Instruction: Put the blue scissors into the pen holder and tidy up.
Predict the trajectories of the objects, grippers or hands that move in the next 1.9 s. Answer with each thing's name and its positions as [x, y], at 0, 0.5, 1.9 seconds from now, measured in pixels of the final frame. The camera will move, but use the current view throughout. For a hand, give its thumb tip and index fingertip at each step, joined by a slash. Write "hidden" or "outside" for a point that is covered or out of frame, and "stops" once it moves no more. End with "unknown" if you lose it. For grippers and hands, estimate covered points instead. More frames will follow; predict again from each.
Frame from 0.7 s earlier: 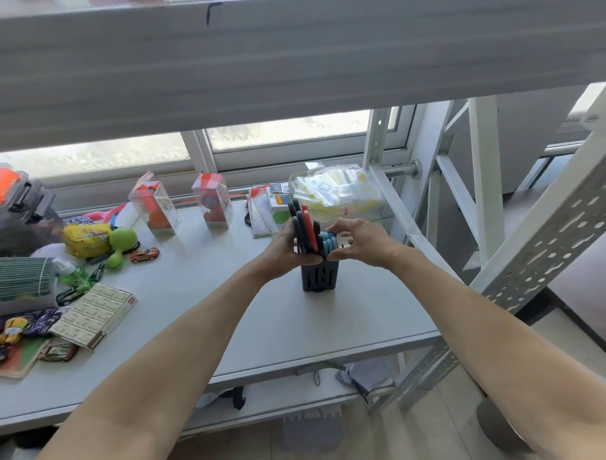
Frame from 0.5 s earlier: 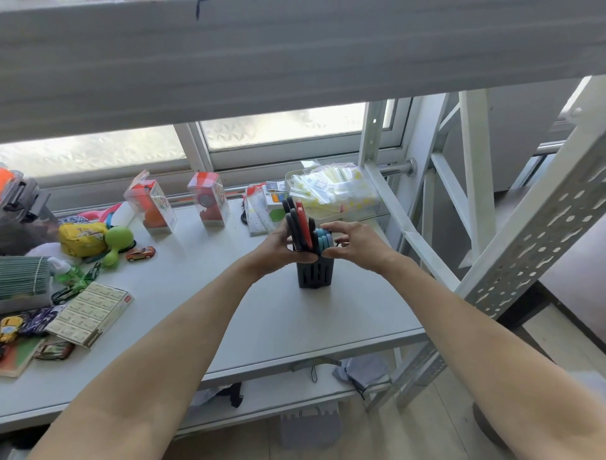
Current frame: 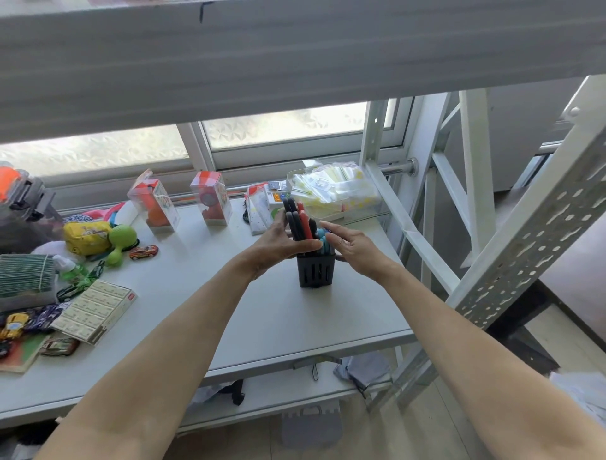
left hand: [318, 246]/[307, 219] [320, 249]/[303, 216] [310, 286]/[311, 270]
right hand: [326, 236]/[318, 223] [312, 222]/[311, 228] [326, 272]/[321, 259]

